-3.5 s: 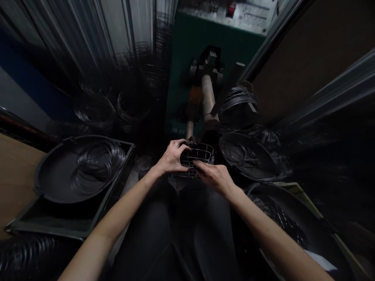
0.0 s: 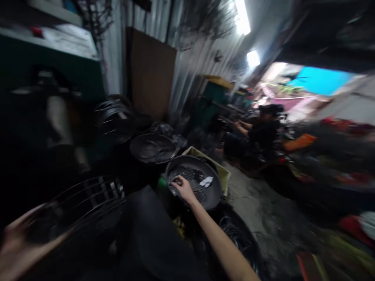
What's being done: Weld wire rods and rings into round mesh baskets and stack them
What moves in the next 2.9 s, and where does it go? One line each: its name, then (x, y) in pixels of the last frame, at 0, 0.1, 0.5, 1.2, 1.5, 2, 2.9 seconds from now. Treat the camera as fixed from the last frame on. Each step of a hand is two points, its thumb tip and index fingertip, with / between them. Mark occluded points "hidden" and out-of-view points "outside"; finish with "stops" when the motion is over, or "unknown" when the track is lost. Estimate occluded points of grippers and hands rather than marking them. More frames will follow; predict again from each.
round wire mesh basket: hidden (91, 209) (96, 209) (93, 195) (92, 197) (85, 192) (82, 184)
short wire rod: (175, 183) (160, 193) (108, 207) hidden hidden hidden hidden
right hand: (172, 183)/(172, 182) (157, 196)/(159, 196) (108, 214)/(110, 214) (100, 201)/(93, 200) (100, 202)/(92, 202) (93, 192)/(86, 192) (92, 173)/(94, 172)

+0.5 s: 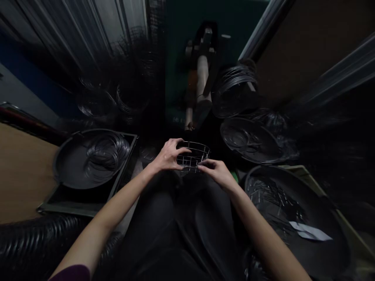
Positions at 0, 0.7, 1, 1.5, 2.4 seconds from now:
round wire mesh basket: (192, 158) (193, 147) (193, 149) (190, 142) (189, 135)
left hand: (185, 167)/(191, 151) (184, 156)/(188, 138) (183, 158)/(188, 138) (183, 149)/(188, 131) (186, 134)/(187, 118)
right hand: (200, 168)/(199, 169) (197, 154)/(192, 150) (197, 155)/(191, 152) (196, 145)/(191, 142) (199, 130)/(199, 130)

